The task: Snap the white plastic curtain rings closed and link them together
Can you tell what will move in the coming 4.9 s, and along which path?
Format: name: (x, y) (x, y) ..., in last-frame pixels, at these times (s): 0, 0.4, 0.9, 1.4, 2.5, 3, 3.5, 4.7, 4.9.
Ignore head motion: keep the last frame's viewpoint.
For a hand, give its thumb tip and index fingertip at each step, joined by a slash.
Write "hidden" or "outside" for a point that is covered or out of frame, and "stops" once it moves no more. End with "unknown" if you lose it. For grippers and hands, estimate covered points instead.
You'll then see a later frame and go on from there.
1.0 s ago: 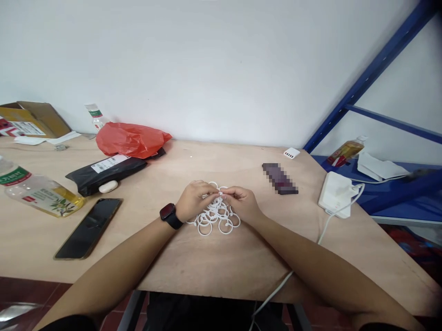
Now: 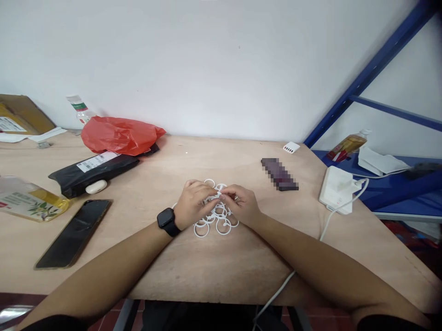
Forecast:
white plastic curtain ring: (218, 194) (216, 189) (216, 193) (217, 192) (225, 198) (219, 187) (231, 173) stops
white plastic curtain ring: (209, 183) (209, 183) (209, 183) (209, 183) (209, 183) (209, 183) (209, 183) (216, 191) (216, 190)
left hand: (219, 199)/(219, 194) (213, 193)/(215, 190) (214, 196)/(217, 194) (215, 193)/(216, 193) (222, 200)/(222, 200) (215, 191)/(216, 182) (217, 198)/(215, 195) stops
right hand: (222, 194)/(218, 194) (223, 191)/(218, 186) (219, 195)/(213, 190) (220, 193)/(215, 189) (231, 194)/(227, 198) (225, 189)/(222, 188) (226, 188)/(223, 184) (225, 192)/(217, 192) (224, 193)/(216, 193)

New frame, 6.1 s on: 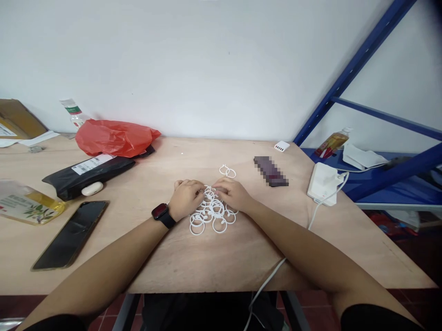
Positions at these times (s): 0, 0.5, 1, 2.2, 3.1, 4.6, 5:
white plastic curtain ring: hidden (213, 190) (215, 184) (209, 196) (234, 172) stops
white plastic curtain ring: hidden hidden hidden hidden (224, 191) (208, 195) (209, 195)
left hand: (203, 191)/(208, 191) (203, 192)/(209, 188) (208, 191)/(211, 183) (206, 199)/(210, 197) (211, 196)/(209, 199) (206, 197)/(210, 195) (205, 197)/(211, 195)
right hand: (218, 190)/(212, 187) (215, 197)/(210, 189) (212, 201)/(211, 180) (213, 200)/(213, 203) (224, 191)/(219, 189) (212, 198)/(210, 198) (212, 197)/(212, 198)

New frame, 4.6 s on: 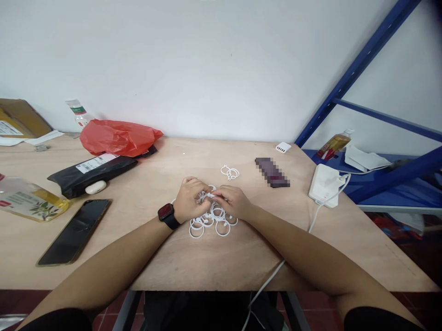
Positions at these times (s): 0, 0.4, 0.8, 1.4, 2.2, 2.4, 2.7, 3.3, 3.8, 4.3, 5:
white plastic curtain ring: (209, 195) (209, 195) (216, 184) (236, 172) (236, 172) (236, 172) (236, 172) (236, 172) hidden hidden hidden
white plastic curtain ring: hidden hidden hidden (216, 191) (213, 188) (214, 188) (213, 190) (211, 192) (223, 175) stops
white plastic curtain ring: hidden hidden hidden hidden hidden hidden hidden hidden (224, 193) (223, 193) (215, 189)
left hand: (207, 197)/(210, 195) (206, 197)/(212, 195) (207, 191)/(213, 181) (211, 197)/(213, 196) (209, 189)/(212, 184) (209, 190)/(213, 186) (209, 190)/(213, 188) (206, 191)/(211, 190) (210, 190)/(211, 190) (219, 202)/(217, 188) (211, 191)/(212, 190)
right hand: (213, 198)/(211, 197) (213, 197)/(213, 198) (219, 186)/(217, 187) (217, 192)/(215, 190) (217, 191)/(217, 191) (217, 191)/(217, 191) (217, 192)/(216, 192) (215, 196)/(215, 197) (224, 190)/(217, 186) (222, 190)/(216, 185) (216, 192)/(215, 192)

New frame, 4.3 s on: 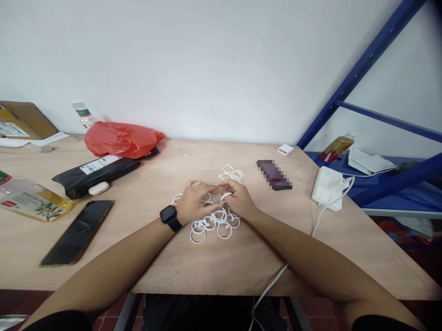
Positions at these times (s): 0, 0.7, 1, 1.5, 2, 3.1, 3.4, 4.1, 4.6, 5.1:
white plastic curtain ring: (225, 196) (217, 192) (215, 190) (215, 191) (213, 193) (214, 193) (214, 194) (223, 177) (210, 171) (210, 171)
left hand: (221, 205)/(219, 190) (214, 193)/(214, 193) (212, 190)/(214, 184) (213, 195)/(219, 188) (208, 194)/(215, 193) (209, 195)/(219, 190) (209, 196)/(220, 191) (209, 194)/(208, 193) (214, 200)/(209, 198) (213, 194)/(213, 188)
right hand: (224, 192)/(218, 187) (218, 195)/(217, 195) (221, 195)/(219, 196) (220, 192)/(215, 193) (217, 195)/(214, 196) (218, 195)/(215, 196) (219, 194)/(216, 196) (229, 180)/(227, 173) (223, 187)/(219, 186) (219, 195)/(211, 190)

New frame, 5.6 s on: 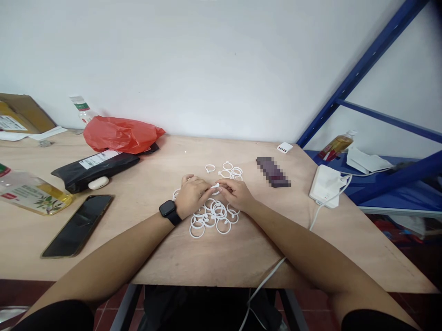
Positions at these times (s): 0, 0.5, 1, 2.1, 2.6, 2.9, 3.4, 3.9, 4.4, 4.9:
white plastic curtain ring: (215, 187) (220, 192) (228, 173) hidden hidden hidden hidden hidden hidden hidden
white plastic curtain ring: hidden hidden hidden (218, 192) (222, 181) (222, 186) (218, 186) (222, 187) (223, 182) (226, 176)
left hand: (214, 189)/(212, 192) (220, 196)/(213, 199) (213, 189)/(210, 185) (193, 163)/(200, 166) (222, 182)/(219, 176) (223, 185)/(220, 183) (219, 181)/(212, 187) (222, 189)/(217, 195) (224, 186)/(220, 195) (212, 189)/(215, 187)
right hand: (219, 188)/(214, 185) (224, 191)/(220, 193) (230, 176)/(231, 166) (220, 187)/(220, 191) (225, 179)/(226, 176) (221, 182)/(221, 181) (223, 185)/(219, 180) (227, 188)/(220, 186) (227, 183)/(220, 180) (229, 179)/(225, 168)

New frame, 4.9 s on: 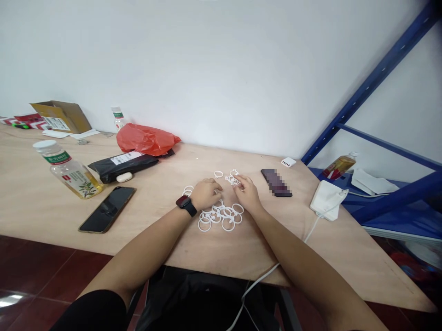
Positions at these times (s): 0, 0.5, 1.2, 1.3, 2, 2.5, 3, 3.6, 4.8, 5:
white plastic curtain ring: hidden hidden (224, 196) (225, 195) (226, 193) (227, 193) (227, 195) (236, 178) hidden hidden
right hand: (236, 184)/(233, 175) (228, 190)/(223, 187) (228, 197)/(226, 199) (228, 195)/(227, 197) (230, 187)/(226, 185) (228, 191)/(226, 191) (231, 194)/(227, 194) (241, 182)/(238, 171) (229, 188)/(226, 184) (231, 188)/(227, 184)

